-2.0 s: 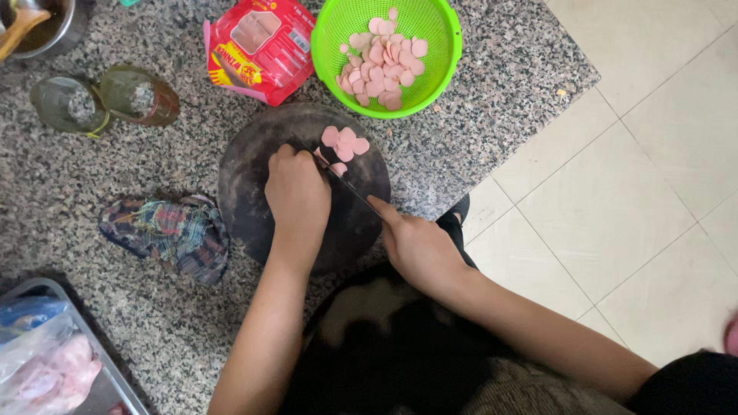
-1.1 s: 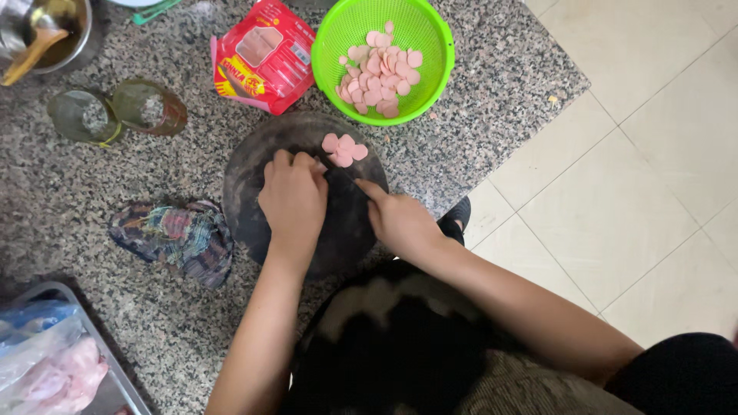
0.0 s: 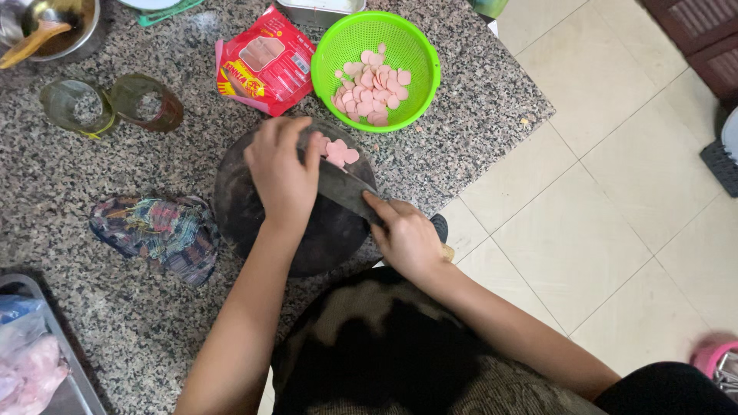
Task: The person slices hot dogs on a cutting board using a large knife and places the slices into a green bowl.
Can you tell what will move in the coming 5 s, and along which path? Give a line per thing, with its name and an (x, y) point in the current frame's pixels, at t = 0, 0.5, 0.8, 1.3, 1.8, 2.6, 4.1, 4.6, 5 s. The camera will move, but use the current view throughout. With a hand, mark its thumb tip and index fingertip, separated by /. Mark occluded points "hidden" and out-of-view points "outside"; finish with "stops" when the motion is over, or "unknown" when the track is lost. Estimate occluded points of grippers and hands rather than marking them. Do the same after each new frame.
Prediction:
large knife with wooden handle: (344, 189) (386, 175) (386, 185) (374, 181) (403, 153) (365, 129) (359, 135) (318, 145) (289, 154)
hot dog piece: hidden (249, 200) (249, 200) (249, 200) (249, 200) (261, 181) (249, 202) (270, 177) (270, 178)
small bunch of hot dog slices: (339, 152) (329, 150) (329, 152) (326, 134) (366, 64) hidden hidden hidden hidden
left hand: (319, 138)/(306, 122) (323, 168)/(314, 139) (321, 164)/(313, 139) (318, 139)/(317, 117) (369, 122)/(385, 72) (281, 190)/(254, 155) (310, 138)/(286, 101) (274, 190)/(268, 169) (273, 179)/(271, 174)
right hand: (375, 229)/(368, 194) (415, 211)/(411, 194) (410, 215)/(403, 214) (399, 208)/(392, 215) (413, 170)/(408, 176) (397, 187)/(395, 151) (384, 188)/(387, 153) (338, 197)/(336, 189) (319, 202)/(313, 173)

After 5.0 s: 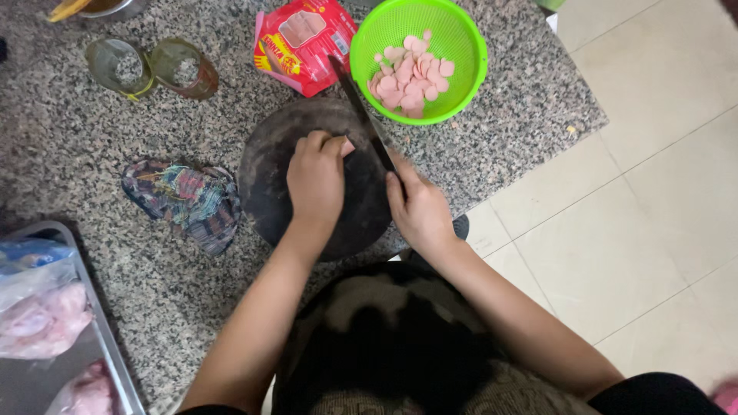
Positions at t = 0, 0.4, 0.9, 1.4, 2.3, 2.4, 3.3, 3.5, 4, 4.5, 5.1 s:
large knife with wooden handle: (368, 124) (364, 170) (371, 181) (364, 173) (376, 177) (376, 183) (357, 166) (370, 170) (375, 183) (357, 166) (377, 186)
left hand: (343, 148)/(342, 144) (341, 155)/(339, 153) (339, 152)/(337, 158) (340, 153)/(338, 158) (343, 154)/(339, 158) (344, 153)/(339, 159) (344, 158)/(340, 160) (344, 156)/(340, 161) (341, 157)/(338, 162) (344, 161)/(342, 155) (345, 157)/(340, 165)
right hand: (390, 176)/(388, 147) (390, 209)/(384, 179) (400, 223)/(396, 194) (392, 212)/(386, 183) (402, 215)/(396, 188) (404, 222)/(398, 194) (377, 195)/(371, 171) (393, 204)/(387, 181) (406, 224)/(398, 197) (376, 193)/(369, 170) (407, 225)/(400, 199)

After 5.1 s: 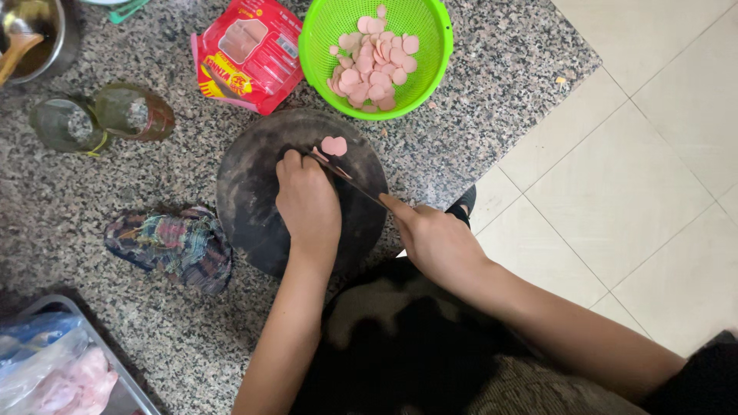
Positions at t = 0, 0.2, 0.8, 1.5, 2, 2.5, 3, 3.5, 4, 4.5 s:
large knife with wooden handle: (359, 188) (354, 183) (344, 170) (351, 180) (336, 168) (357, 188) (349, 181) (335, 172) (356, 187) (329, 169)
right hand: (400, 222)/(387, 195) (396, 216)/(381, 189) (375, 199)/(362, 176) (391, 211)/(375, 186) (365, 193)/(351, 170) (399, 221)/(384, 194) (385, 209)/(371, 186) (362, 196)/(349, 171) (397, 216)/(383, 192) (357, 189)/(343, 167)

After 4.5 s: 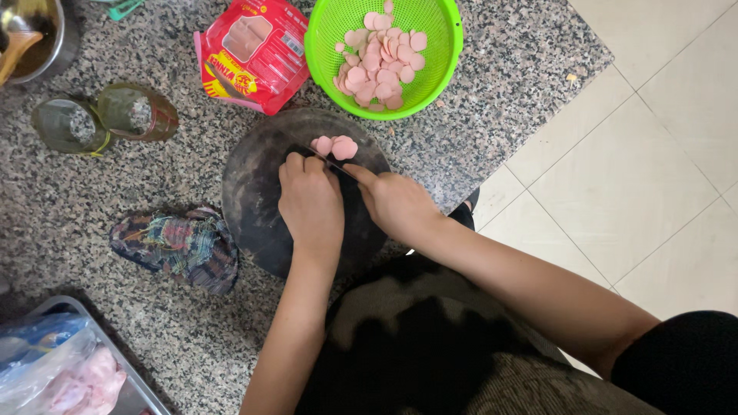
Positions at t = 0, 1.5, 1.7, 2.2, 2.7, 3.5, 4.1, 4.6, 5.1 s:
large knife with wooden handle: (334, 167) (332, 165) (337, 167) (353, 183) (353, 186) (348, 182) (339, 174) (342, 169) (351, 182)
right hand: (363, 188)/(349, 165) (361, 191)/(349, 168) (368, 191)/(356, 170) (393, 217)/(380, 190) (393, 220)/(379, 192) (389, 216)/(375, 188) (370, 199)/(357, 176) (373, 199)/(360, 174) (390, 214)/(376, 187)

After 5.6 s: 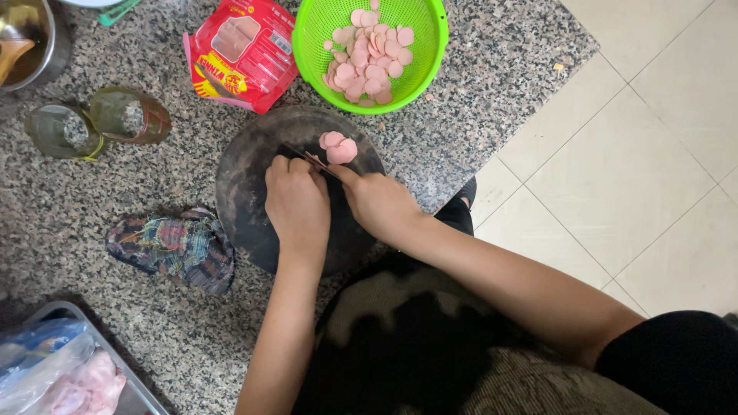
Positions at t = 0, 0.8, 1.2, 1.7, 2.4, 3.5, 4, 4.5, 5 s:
large knife with wooden handle: (319, 166) (343, 186) (331, 174) (327, 171) (336, 180) (344, 185) (324, 172) (336, 174) (341, 184)
right hand: (345, 188)/(333, 165) (385, 218)/(372, 190) (360, 197)/(348, 177) (353, 191)/(342, 171) (370, 207)/(357, 183) (384, 215)/(371, 189) (352, 194)/(341, 173) (366, 199)/(353, 177) (381, 214)/(368, 188)

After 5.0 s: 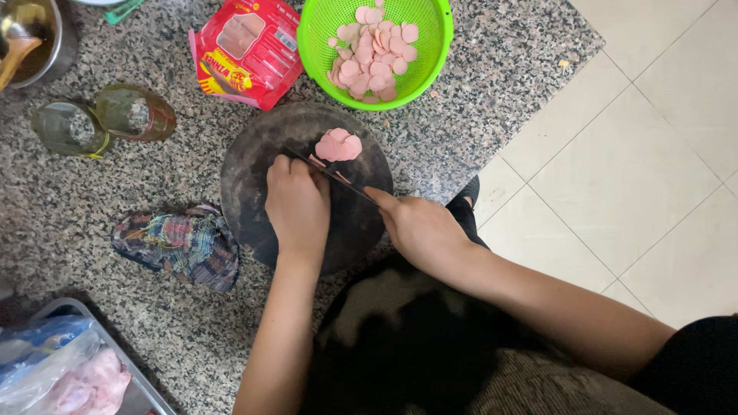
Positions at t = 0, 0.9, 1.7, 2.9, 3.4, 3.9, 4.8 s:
large knife with wooden handle: (344, 182) (334, 177) (333, 177) (340, 182) (315, 166) (340, 183) (317, 170)
right hand: (383, 213)/(371, 187) (365, 199)/(352, 176) (363, 201)/(351, 178) (380, 211)/(367, 187) (339, 185)/(327, 165) (379, 211)/(365, 186) (341, 187)/(329, 168)

